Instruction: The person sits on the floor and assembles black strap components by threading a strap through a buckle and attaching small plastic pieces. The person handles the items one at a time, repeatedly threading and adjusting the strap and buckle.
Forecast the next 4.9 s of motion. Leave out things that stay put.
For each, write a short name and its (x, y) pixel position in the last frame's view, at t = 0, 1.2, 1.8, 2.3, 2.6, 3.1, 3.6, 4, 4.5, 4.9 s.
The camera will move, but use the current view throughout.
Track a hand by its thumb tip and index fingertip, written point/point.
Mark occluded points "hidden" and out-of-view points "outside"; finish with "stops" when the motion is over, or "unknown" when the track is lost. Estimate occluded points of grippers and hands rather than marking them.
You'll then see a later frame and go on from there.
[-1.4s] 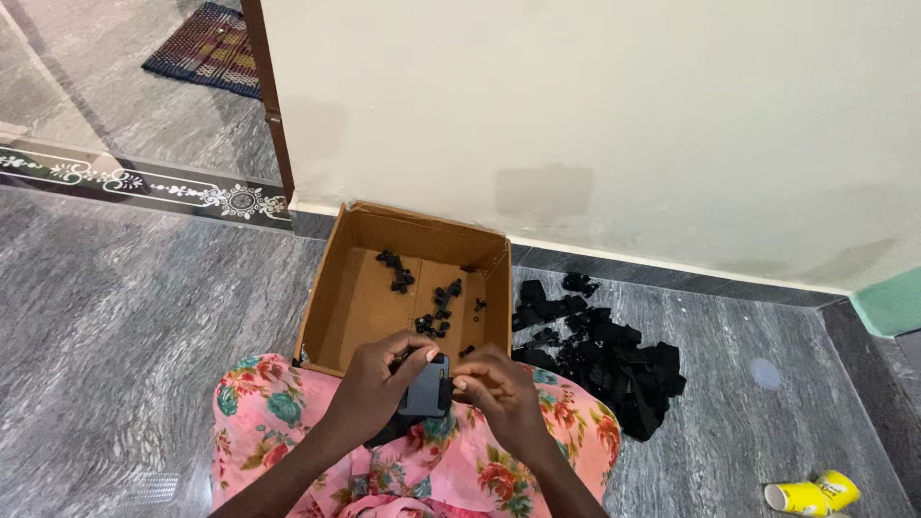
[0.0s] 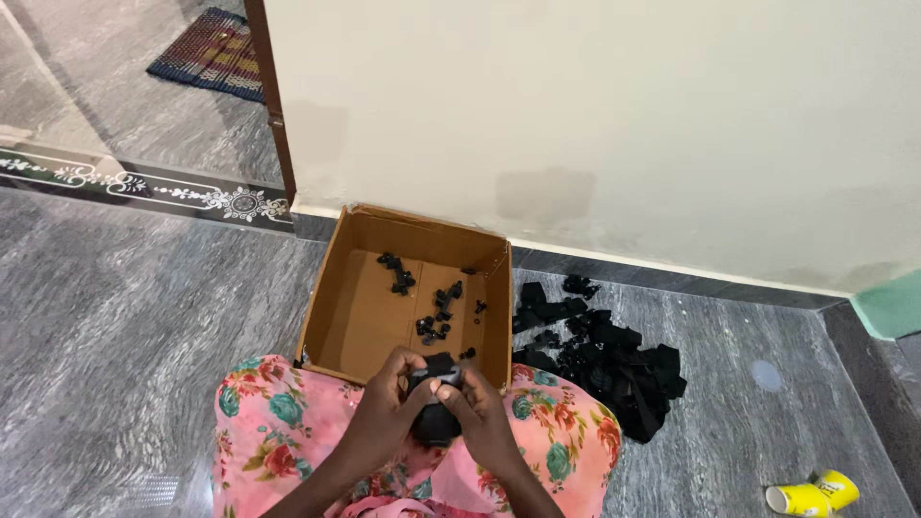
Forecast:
black head strap with plastic buckle plate: (433, 399) (461, 437) (468, 426) (468, 424) (467, 409) (457, 408) (452, 399) (447, 368) (490, 359) (473, 324)
left hand: (439, 380)/(428, 369) (450, 406)/(447, 412) (443, 387)/(439, 381) (438, 424)/(445, 406) (424, 395)/(424, 404) (447, 387)/(444, 397) (438, 366)/(440, 373) (428, 341)/(439, 345) (446, 348)/(456, 346) (418, 323)/(417, 333)
right hand: (445, 384)/(436, 381) (469, 415)/(466, 408) (475, 393)/(476, 402) (474, 387)/(474, 395) (483, 372)/(484, 382) (478, 380)/(475, 384) (490, 385)/(471, 377) (472, 385)/(471, 386) (566, 326)/(555, 324) (593, 306)/(572, 296)

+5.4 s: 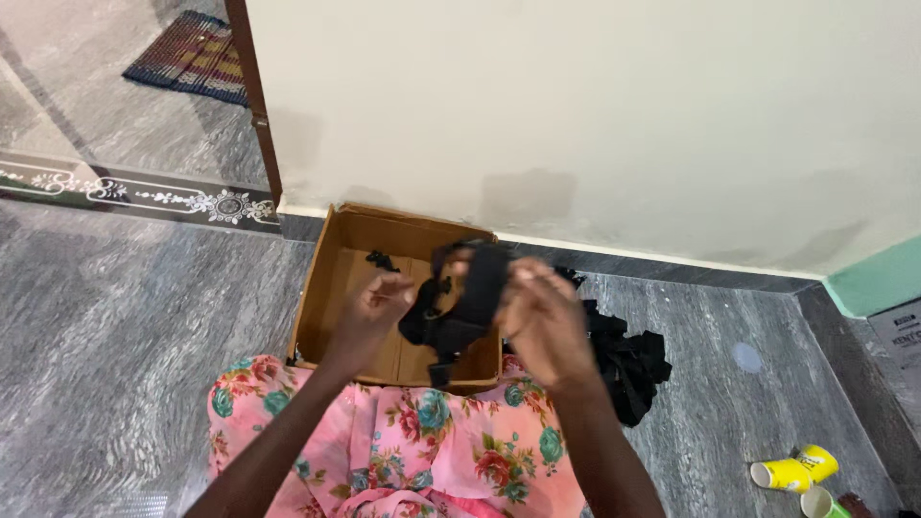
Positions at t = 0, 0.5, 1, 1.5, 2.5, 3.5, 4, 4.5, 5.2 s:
black head strap with plastic buckle plate: (463, 305) (417, 303) (422, 333) (418, 313) (459, 203) (466, 234) (462, 272) (454, 273) (441, 271)
left hand: (406, 294)/(410, 286) (410, 280)/(423, 274) (404, 294)/(417, 295) (404, 267)/(418, 270) (442, 177)/(437, 184) (446, 204)/(454, 188) (451, 240)/(465, 233) (459, 248)/(464, 251) (454, 251)/(448, 245)
right hand: (524, 272)/(514, 273) (464, 325)/(457, 317) (480, 318)/(463, 312) (466, 319)/(453, 311) (512, 188)/(506, 184) (516, 218)/(493, 232) (500, 251)/(490, 253) (474, 284)/(474, 263) (468, 268)/(469, 246)

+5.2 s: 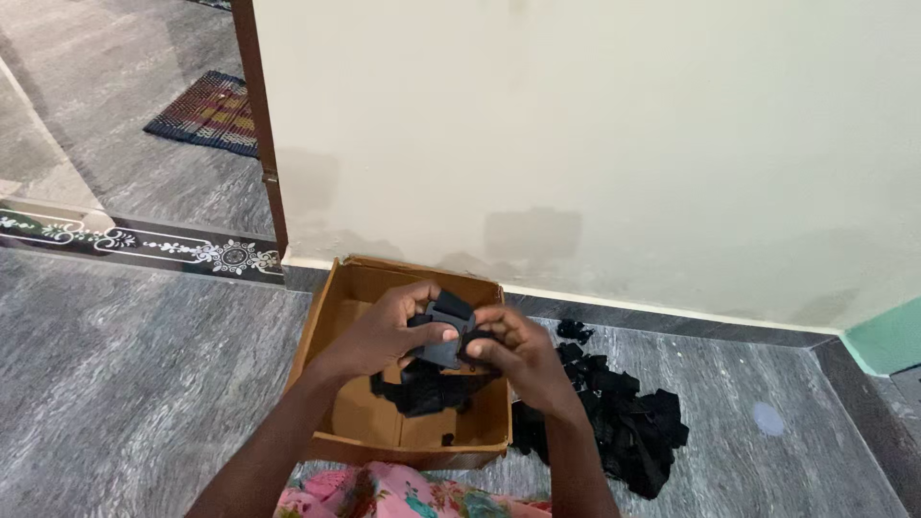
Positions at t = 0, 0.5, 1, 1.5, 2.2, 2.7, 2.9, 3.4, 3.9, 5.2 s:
black head strap with plastic buckle plate: (440, 351) (448, 367) (440, 351) (438, 364) (394, 320) (388, 314) (382, 307) (389, 313) (395, 314) (435, 342)
left hand: (454, 333)/(449, 321) (459, 341)/(462, 331) (447, 310)/(452, 308) (453, 322)/(456, 330) (364, 239)/(373, 255) (350, 230)/(356, 248) (343, 227)/(350, 242) (353, 234)/(362, 247) (364, 242)/(378, 259) (448, 299)/(443, 303)
right hand: (470, 348)/(470, 321) (495, 324)/(504, 316) (493, 339)/(493, 310) (476, 342)/(470, 351) (523, 304)/(521, 299) (532, 306)/(513, 302) (519, 313)/(508, 291) (520, 298)/(512, 292) (521, 307)/(516, 287) (482, 321)/(489, 310)

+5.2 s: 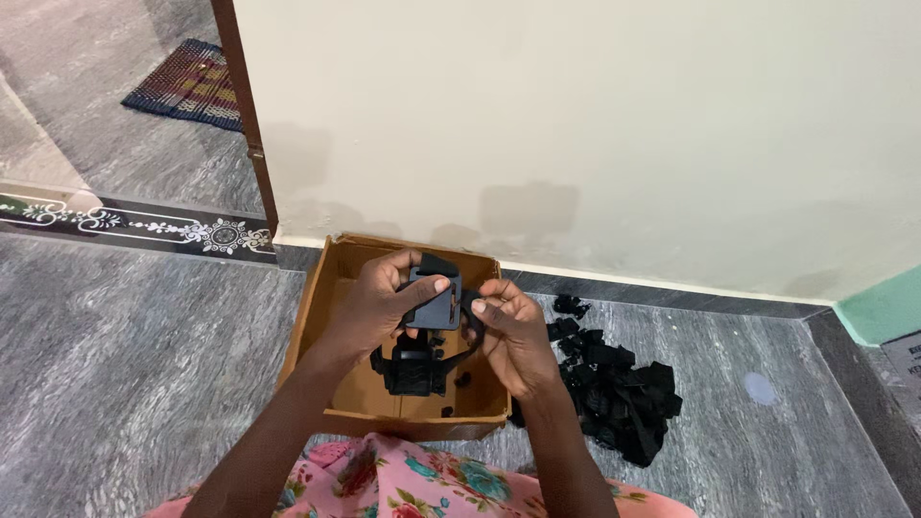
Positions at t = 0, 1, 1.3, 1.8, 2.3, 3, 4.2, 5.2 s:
left hand: (442, 279)/(437, 283) (445, 283)/(440, 287) (446, 284)/(440, 286) (447, 288)/(439, 293) (449, 306)/(436, 309) (443, 290)/(433, 292) (436, 291)/(428, 288) (454, 319)/(447, 307)
right hand: (477, 301)/(485, 290) (479, 299)/(488, 288) (480, 301)/(492, 289) (479, 304)/(490, 289) (468, 326)/(479, 302) (454, 329)/(461, 328) (470, 315)/(462, 309) (464, 339)/(468, 348)

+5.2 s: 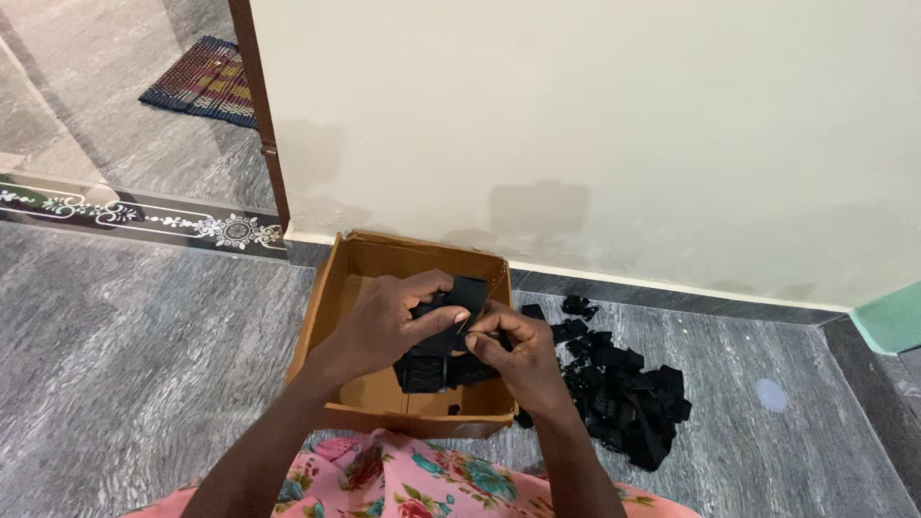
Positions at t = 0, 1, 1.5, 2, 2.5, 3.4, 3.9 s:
black head strap with plastic buckle plate: (446, 335) (449, 331) (442, 328) (434, 318) (435, 315) (428, 307) (440, 322)
left hand: (462, 317)/(455, 305) (459, 309)/(446, 304) (456, 304)/(449, 294) (448, 280)/(448, 280) (452, 287)/(438, 278) (439, 273)/(437, 267) (449, 293)/(449, 283)
right hand: (471, 338)/(475, 347) (479, 329)/(482, 335) (483, 340)/(484, 340) (474, 337)/(481, 324) (461, 333)/(468, 332) (493, 316)/(491, 305) (485, 324)/(479, 322)

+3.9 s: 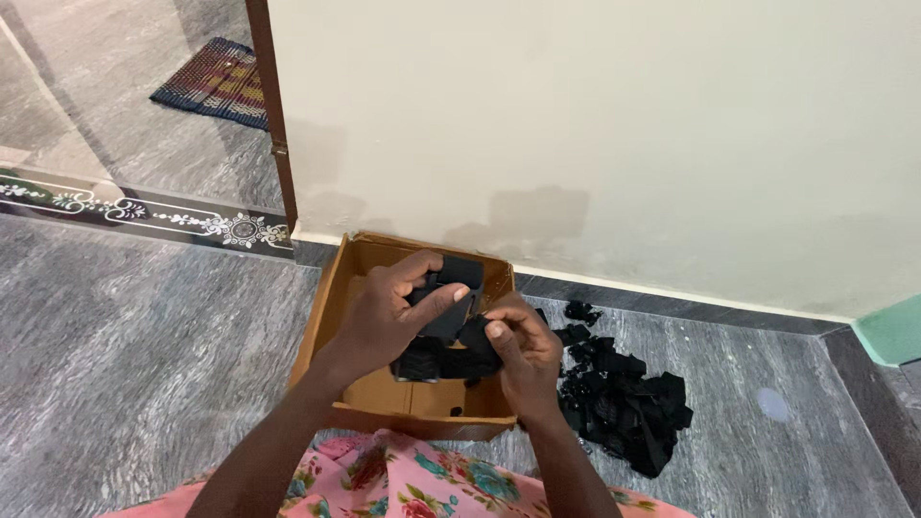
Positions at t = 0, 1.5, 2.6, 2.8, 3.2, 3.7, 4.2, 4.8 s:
black head strap with plastic buckle plate: (450, 322) (466, 333) (449, 333) (452, 334) (454, 331) (455, 327) (454, 326) (459, 332)
left hand: (461, 293)/(460, 283) (484, 319)/(470, 306) (458, 286)/(460, 284) (464, 293)/(462, 293) (472, 292)/(464, 293) (471, 288)/(463, 295) (472, 289)/(461, 297) (475, 303)/(457, 302)
right hand: (493, 325)/(488, 322) (490, 329)/(496, 326) (517, 323)/(509, 310) (518, 313)/(509, 304) (512, 309)/(501, 302) (513, 309)/(504, 306) (508, 313)/(500, 311) (496, 329)/(494, 326)

